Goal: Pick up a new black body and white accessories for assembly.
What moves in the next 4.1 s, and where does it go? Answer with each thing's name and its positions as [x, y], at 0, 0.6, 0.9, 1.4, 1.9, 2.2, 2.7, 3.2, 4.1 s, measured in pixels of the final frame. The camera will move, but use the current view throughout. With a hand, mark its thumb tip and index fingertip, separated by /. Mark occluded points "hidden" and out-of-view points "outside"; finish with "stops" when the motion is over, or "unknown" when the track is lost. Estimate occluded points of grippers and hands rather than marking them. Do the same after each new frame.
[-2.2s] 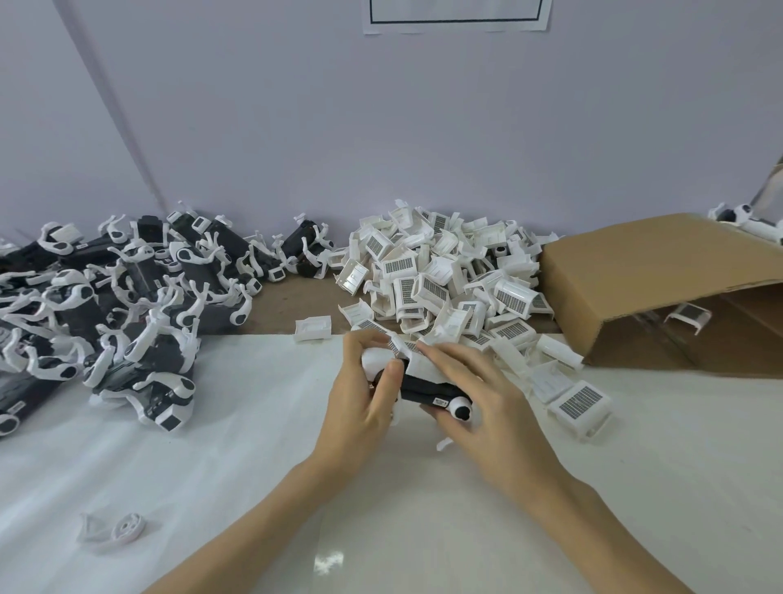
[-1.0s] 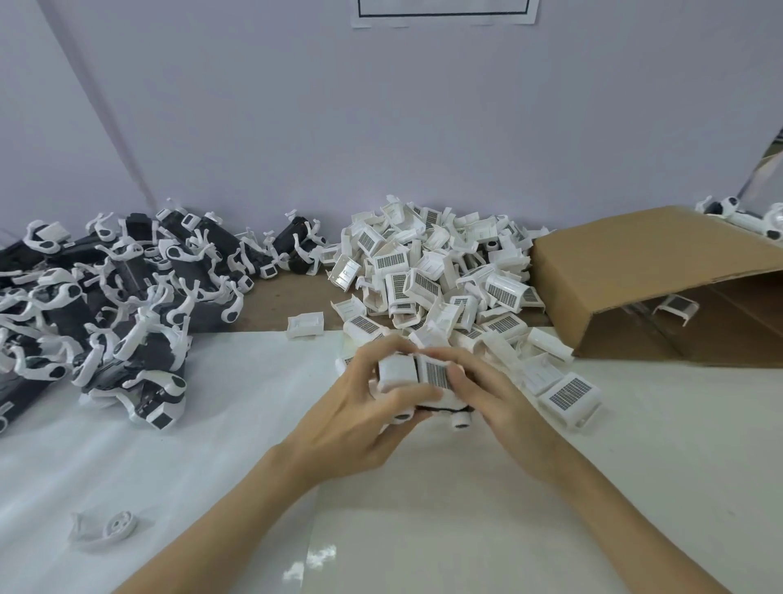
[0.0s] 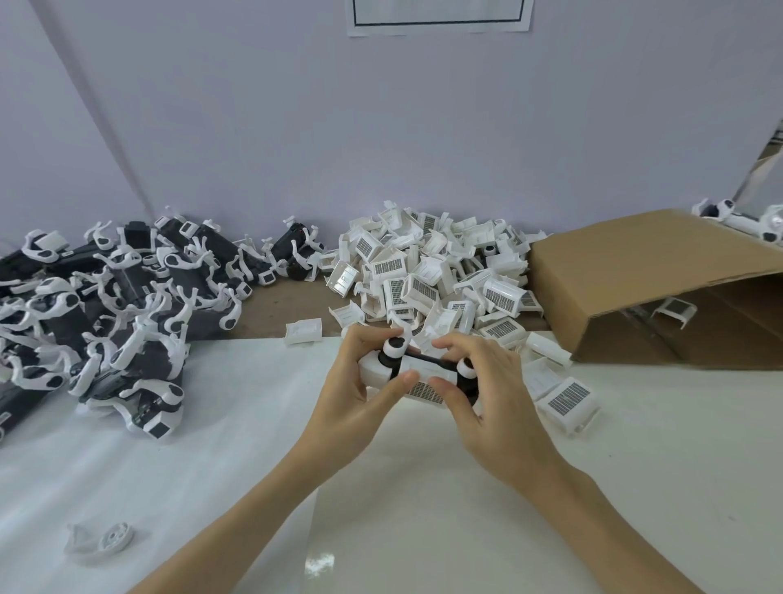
black and white toy robot dog: [418, 374] [417, 381] [423, 403] [420, 381] [426, 367] [434, 376] [422, 378] [408, 377] [421, 365]
white cover with dark grille: [426, 380] [425, 387] [428, 393] [422, 371] [435, 357] [429, 362] [420, 370] [411, 378] [425, 358]
left hand: [412, 371]/[401, 336] [413, 373]/[401, 347] [425, 414]/[421, 353] [423, 384]/[416, 361] [425, 374]/[408, 335] [438, 391]/[434, 347] [448, 391]/[421, 346] [398, 399]/[383, 344] [410, 369]/[398, 345]
right hand: [435, 376]/[435, 343] [427, 386]/[422, 343] [449, 366]/[443, 340] [416, 396]/[427, 332] [429, 386]/[438, 329] [429, 399]/[427, 342] [429, 392]/[426, 334] [422, 408]/[434, 341] [440, 372]/[429, 341]

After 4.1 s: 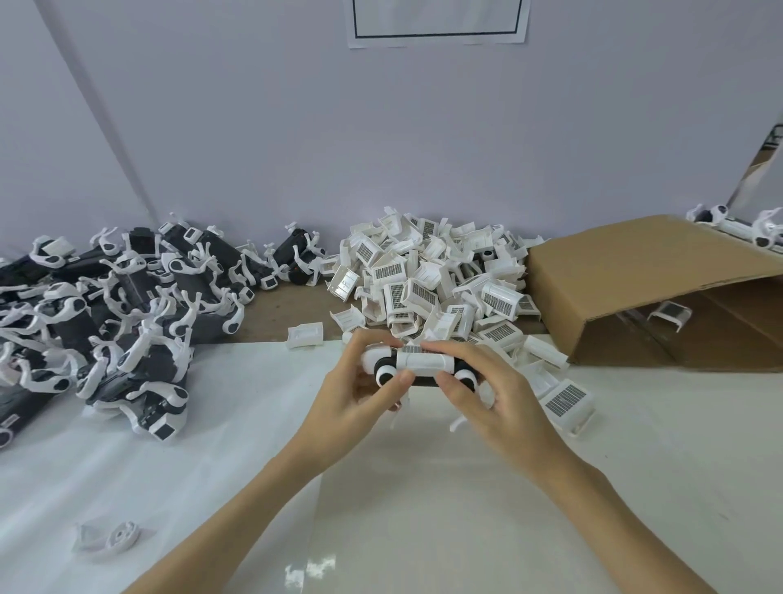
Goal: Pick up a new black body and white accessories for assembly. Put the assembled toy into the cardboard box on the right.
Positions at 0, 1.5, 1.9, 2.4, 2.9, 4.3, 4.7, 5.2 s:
black and white toy robot dog: [212, 323] [212, 323] [217, 321] [296, 344] [449, 388] [435, 359] [437, 349] [432, 348]
left hand: [410, 371]/[398, 348] [364, 348]/[372, 368] [272, 313]/[262, 297] [325, 310]/[345, 293] [443, 400]/[458, 397] [402, 382]/[405, 322] [378, 394]/[396, 331] [395, 346]/[402, 337]
right hand: [439, 373]/[428, 344] [504, 307]/[537, 344] [449, 358]/[488, 378] [440, 371]/[481, 387] [452, 345]/[411, 372] [488, 320]/[431, 346] [469, 350]/[464, 327] [444, 344]/[453, 319]

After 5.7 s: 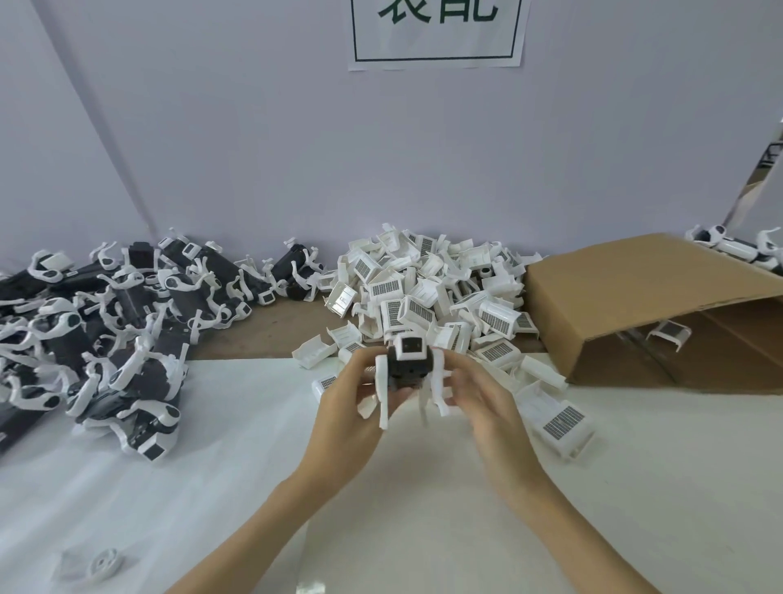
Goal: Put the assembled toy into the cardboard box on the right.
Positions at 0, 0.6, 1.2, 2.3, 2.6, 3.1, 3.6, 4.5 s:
black and white toy robot dog: [410, 365] [417, 371] [420, 377] [403, 390] [406, 387] [422, 396] [427, 407] [429, 408]
left hand: [406, 387]/[396, 361] [391, 377]/[411, 360] [383, 347]/[410, 368] [401, 423]/[389, 372] [394, 387]/[394, 378] [397, 364]/[403, 380] [389, 359]/[409, 388] [429, 423]/[417, 351]
right hand: [454, 361]/[429, 353] [438, 389]/[430, 364] [440, 394]/[430, 364] [417, 416]/[429, 351] [431, 386]/[429, 367] [452, 359]/[426, 380] [451, 372]/[431, 395] [457, 362]/[438, 416]

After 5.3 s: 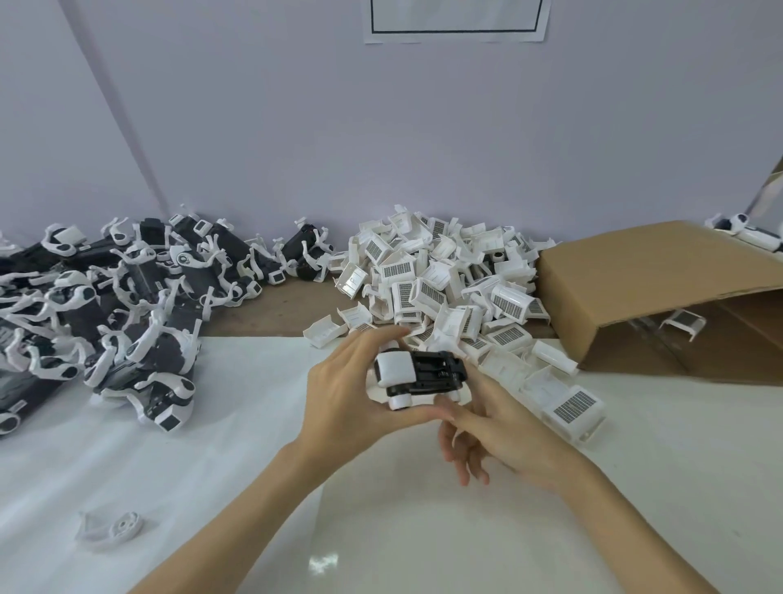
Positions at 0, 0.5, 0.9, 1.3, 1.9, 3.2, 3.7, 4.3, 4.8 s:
black and white toy robot dog: [420, 374] [410, 363] [382, 356] [406, 375] [410, 378] [422, 387] [422, 369] [423, 378] [441, 363]
white cover with dark grille: [505, 369] [505, 369] [498, 367] [482, 354] [498, 362] [430, 378] [422, 358] [428, 373] [450, 367]
left hand: [451, 408]/[408, 331] [421, 358]/[389, 316] [377, 336]/[368, 334] [402, 356]/[393, 355] [402, 352]/[395, 356] [408, 350]/[408, 347] [420, 366]/[419, 345] [418, 381]/[428, 358] [429, 382]/[410, 330]
right hand: [430, 396]/[425, 363] [426, 384]/[428, 363] [487, 375]/[500, 335] [466, 375]/[482, 344] [467, 349]/[490, 352] [422, 404]/[420, 343] [430, 387]/[446, 352] [443, 366]/[442, 328] [450, 361]/[464, 346]

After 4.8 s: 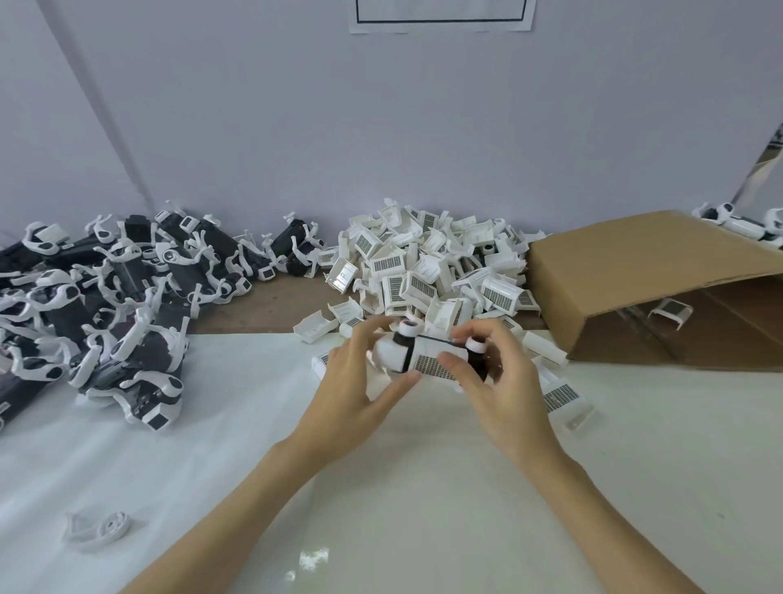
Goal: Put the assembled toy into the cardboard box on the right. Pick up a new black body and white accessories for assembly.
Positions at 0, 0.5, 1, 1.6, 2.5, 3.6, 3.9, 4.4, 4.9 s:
black and white toy robot dog: [431, 355] [421, 358] [402, 352] [407, 359] [471, 285] hidden hidden hidden hidden
white cover with dark grille: [438, 359] [426, 363] [405, 350] [419, 349] hidden hidden hidden hidden hidden
black and white toy robot dog: hidden hidden hidden hidden hidden [203, 282] [220, 285] [339, 330] [406, 349]
left hand: [419, 374]/[399, 323] [407, 359]/[403, 339] [384, 331]/[385, 327] [404, 346]/[399, 343] [356, 312]/[383, 305] [227, 307]/[229, 287] [243, 306]/[261, 288] [341, 344]/[344, 336] [351, 338]/[360, 331]
right hand: [439, 353]/[453, 338] [433, 360]/[434, 338] [422, 370]/[431, 325] [426, 374]/[427, 331] [495, 289]/[475, 295] [446, 337]/[425, 358] [446, 337]/[425, 360] [455, 338]/[433, 339] [454, 327]/[428, 326]

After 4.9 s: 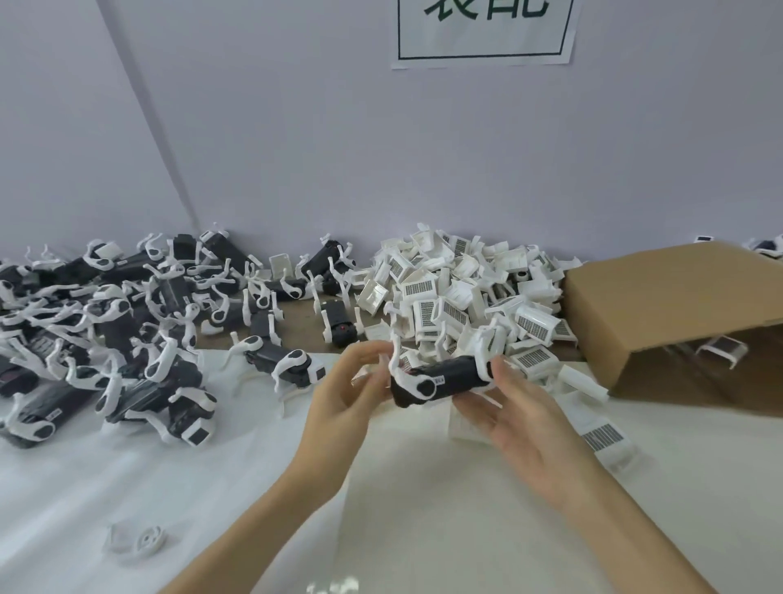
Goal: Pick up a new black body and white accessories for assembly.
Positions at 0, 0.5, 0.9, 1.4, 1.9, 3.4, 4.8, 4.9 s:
black and white toy robot dog: [440, 378] [436, 381] [446, 377] [462, 391] [453, 385] [435, 409] [426, 394] [429, 396]
left hand: [386, 364]/[394, 357] [404, 374]/[386, 337] [420, 393]/[410, 359] [400, 357]/[435, 381] [417, 377]/[423, 361] [422, 384]/[419, 388] [405, 362]/[402, 403] [405, 357]/[401, 412]
right hand: [491, 358]/[462, 354] [474, 375]/[457, 363] [495, 356]/[462, 358] [489, 376]/[486, 361] [481, 367]/[481, 334] [435, 427]/[425, 387] [467, 380]/[442, 377] [469, 380]/[441, 381]

